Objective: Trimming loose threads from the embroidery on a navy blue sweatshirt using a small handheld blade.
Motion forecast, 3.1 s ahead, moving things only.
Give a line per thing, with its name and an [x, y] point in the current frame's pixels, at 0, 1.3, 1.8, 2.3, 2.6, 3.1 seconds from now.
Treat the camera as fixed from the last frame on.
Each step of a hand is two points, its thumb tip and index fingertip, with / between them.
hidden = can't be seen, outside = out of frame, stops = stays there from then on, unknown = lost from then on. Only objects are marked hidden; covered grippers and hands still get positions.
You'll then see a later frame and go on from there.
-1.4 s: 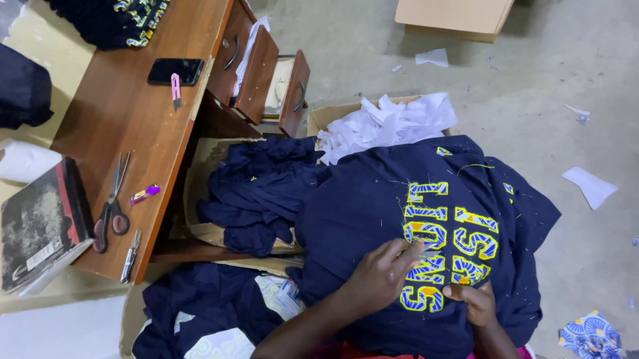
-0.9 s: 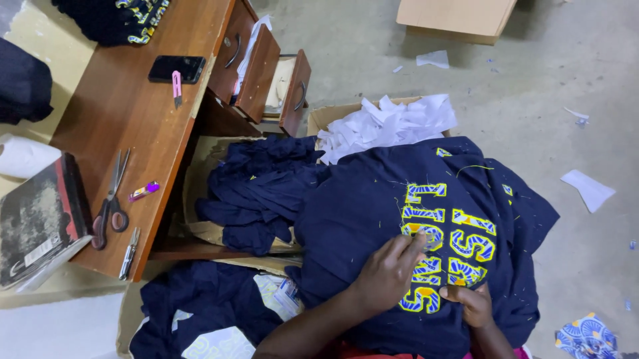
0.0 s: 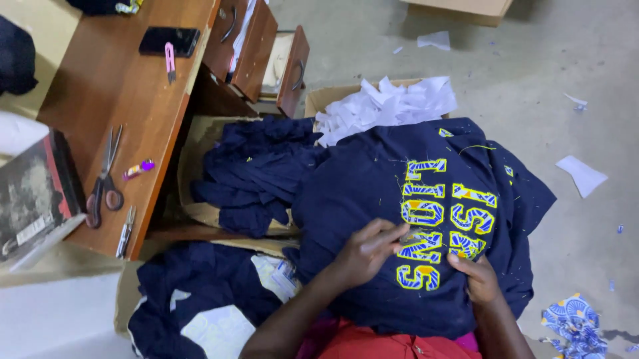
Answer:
small red-handled thread snips: [407, 237] hidden hidden hidden [351, 168] [384, 195]
left hand: [401, 249]/[407, 227] [396, 133]/[405, 127] [415, 255]/[438, 258] [399, 268]/[418, 272] [363, 166]/[365, 155] [391, 193]/[392, 178]
right hand: [447, 258]/[448, 228] [453, 275]/[441, 250] [486, 208]/[454, 212] [441, 211]/[430, 214] [459, 208]/[448, 209] [426, 208]/[417, 200]

